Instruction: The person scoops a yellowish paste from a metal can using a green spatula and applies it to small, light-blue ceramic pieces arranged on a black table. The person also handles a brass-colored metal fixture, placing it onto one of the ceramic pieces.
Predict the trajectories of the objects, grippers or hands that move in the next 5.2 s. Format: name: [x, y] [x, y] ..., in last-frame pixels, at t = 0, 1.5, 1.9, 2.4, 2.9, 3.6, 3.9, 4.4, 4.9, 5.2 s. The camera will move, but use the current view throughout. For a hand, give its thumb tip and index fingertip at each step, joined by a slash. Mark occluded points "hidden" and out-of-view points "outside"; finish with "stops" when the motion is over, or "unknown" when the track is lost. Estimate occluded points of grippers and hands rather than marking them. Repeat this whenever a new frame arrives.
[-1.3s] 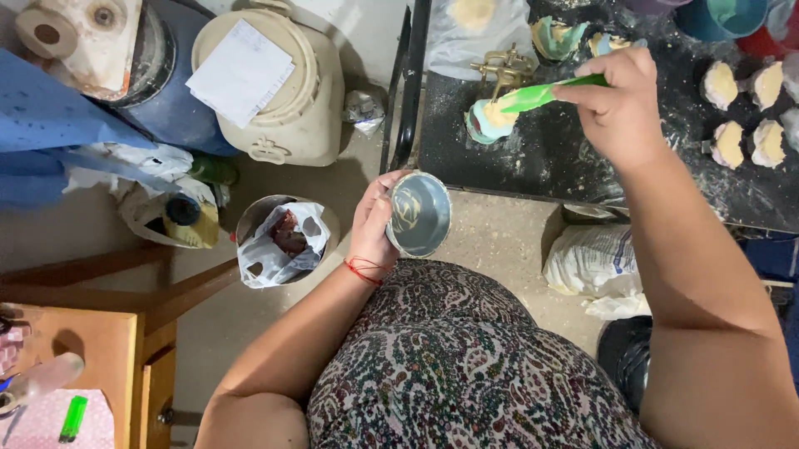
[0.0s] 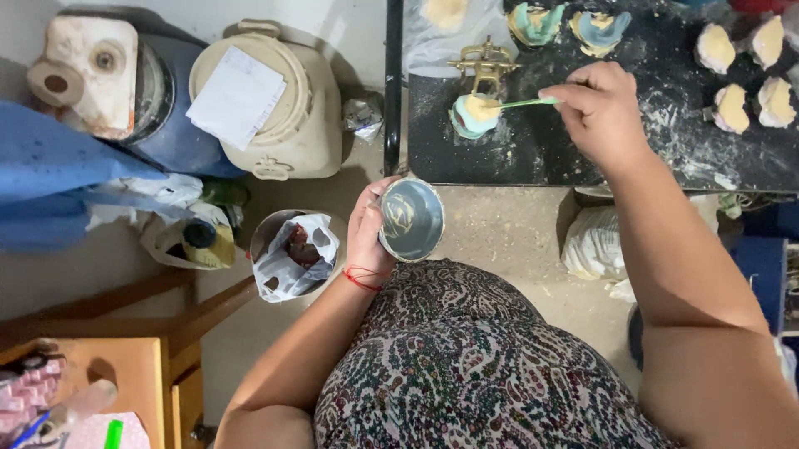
gray-blue flexible mixing bowl: [409, 220] [415, 215] [411, 217] [411, 219] [411, 218] [448, 178] [472, 181] [480, 175] [490, 152] [426, 149]
green spatula: [534, 102] [544, 104] [530, 104] [532, 96] [530, 106] [504, 181] [516, 186] [539, 154] [475, 220] [523, 152]
left hand: [373, 209]/[398, 183] [374, 204]/[398, 179] [369, 207]/[393, 181] [368, 208]/[393, 182] [369, 205]/[394, 180] [424, 146]/[437, 137] [458, 161]/[469, 144] [489, 165]/[483, 134] [480, 181]/[489, 112] [402, 122]/[420, 110]
right hand: [563, 94]/[544, 94] [555, 113]/[551, 91] [543, 109]/[535, 93] [541, 107]/[533, 79] [540, 115]/[534, 91] [521, 189]/[514, 181] [531, 198]/[527, 191] [568, 163]/[564, 156] [493, 242]/[476, 220] [527, 173]/[518, 163]

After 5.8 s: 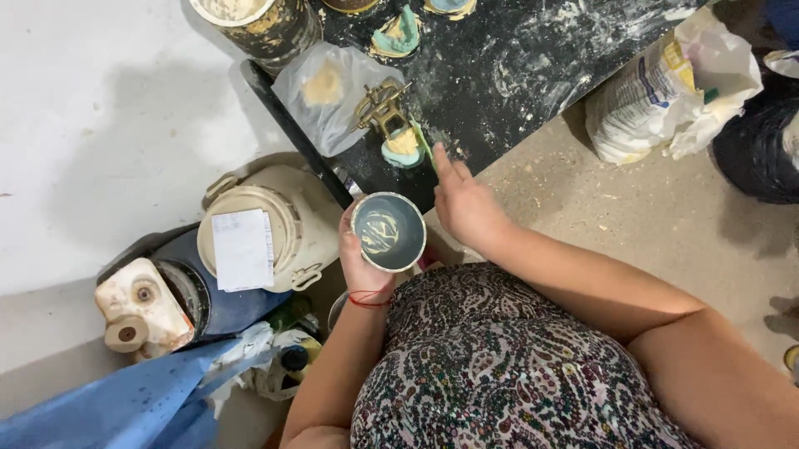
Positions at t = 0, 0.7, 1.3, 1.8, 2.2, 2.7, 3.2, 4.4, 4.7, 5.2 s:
gray-blue flexible mixing bowl: [388, 232] [376, 242] [376, 249] [395, 288] [451, 381] [502, 431] [515, 308] [446, 256] stops
green spatula: [429, 152] [428, 155] [454, 176] [421, 271] [450, 304] [478, 335] [493, 291] [420, 111] [441, 121] [429, 113]
left hand: [345, 234]/[360, 205] [333, 247]/[348, 214] [333, 258]/[341, 224] [358, 307]/[356, 282] [434, 418]/[414, 400] [491, 446]/[459, 448] [461, 323]/[468, 291] [407, 261]/[410, 234] stops
right hand: [439, 197]/[437, 150] [442, 199]/[438, 153] [463, 210]/[450, 163] [444, 236]/[421, 271] [450, 264]/[447, 297] [491, 307]/[470, 326] [481, 251]/[493, 300] [427, 103]/[426, 105] [452, 109]/[442, 108] [445, 97]/[430, 98]

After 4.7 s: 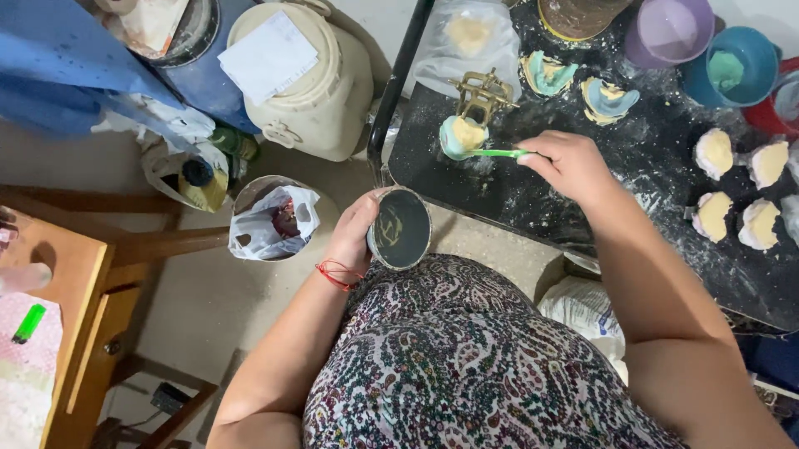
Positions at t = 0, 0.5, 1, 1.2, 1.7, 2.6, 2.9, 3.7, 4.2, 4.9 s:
gray-blue flexible mixing bowl: [399, 228] [401, 227] [399, 229] [398, 228] [394, 230] [391, 232] [392, 232] [399, 228] [402, 211] [507, 187]
green spatula: [506, 153] [509, 136] [501, 131] [504, 121] [490, 117] [484, 117] [488, 108] [520, 136] [551, 132] [567, 206]
left hand: [375, 194]/[397, 186] [379, 196]/[396, 188] [381, 200]/[398, 188] [377, 200]/[402, 192] [369, 201]/[399, 194] [369, 205]/[392, 196] [371, 205]/[392, 197] [382, 199]/[398, 187] [378, 183]/[392, 170] [503, 159]/[515, 143]
right hand: [521, 155]/[517, 147] [530, 140]/[522, 129] [522, 123]/[520, 126] [521, 113]/[518, 107] [505, 105]/[504, 106] [497, 103]/[519, 110] [499, 94]/[523, 106] [534, 132]/[533, 131] [569, 139]/[559, 134] [583, 218]/[581, 211]

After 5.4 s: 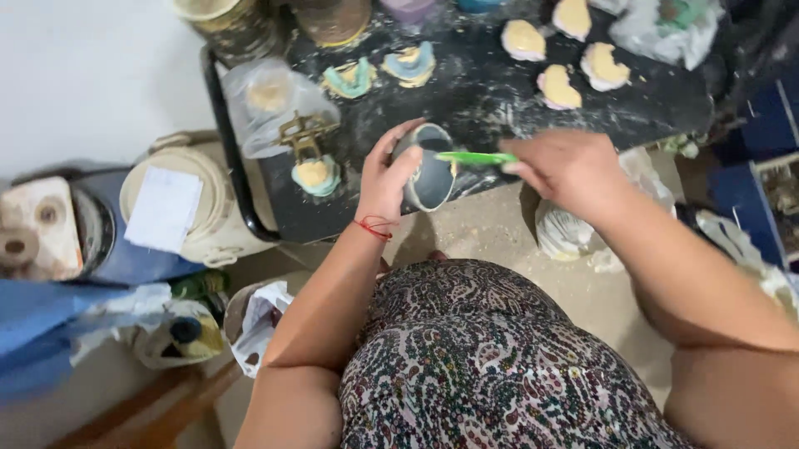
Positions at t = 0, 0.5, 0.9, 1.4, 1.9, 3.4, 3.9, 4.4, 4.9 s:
gray-blue flexible mixing bowl: [426, 167] [515, 153] [533, 175] [622, 215] outside outside outside outside outside
green spatula: [487, 158] [497, 208] [575, 211] [673, 238] [745, 260] outside outside outside outside
left hand: [427, 153]/[423, 124] [512, 156]/[518, 108] [519, 136]/[537, 138] [641, 216]/[656, 186] [797, 199]/outside outside outside outside outside
right hand: [512, 163]/[507, 150] [505, 230]/[490, 221] [575, 236]/[590, 216] [700, 269]/[694, 248] [758, 305]/[732, 300] outside outside outside outside

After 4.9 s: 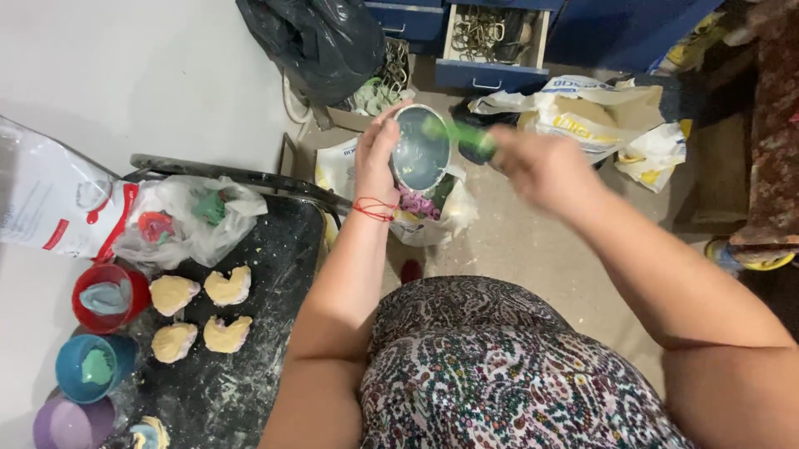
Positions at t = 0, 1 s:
gray-blue flexible mixing bowl: [418, 147] [370, 187]
green spatula: [472, 137] [476, 162]
left hand: [399, 122]/[412, 105] [321, 164]/[384, 140]
right hand: [512, 168]/[489, 135] [480, 184]/[475, 169]

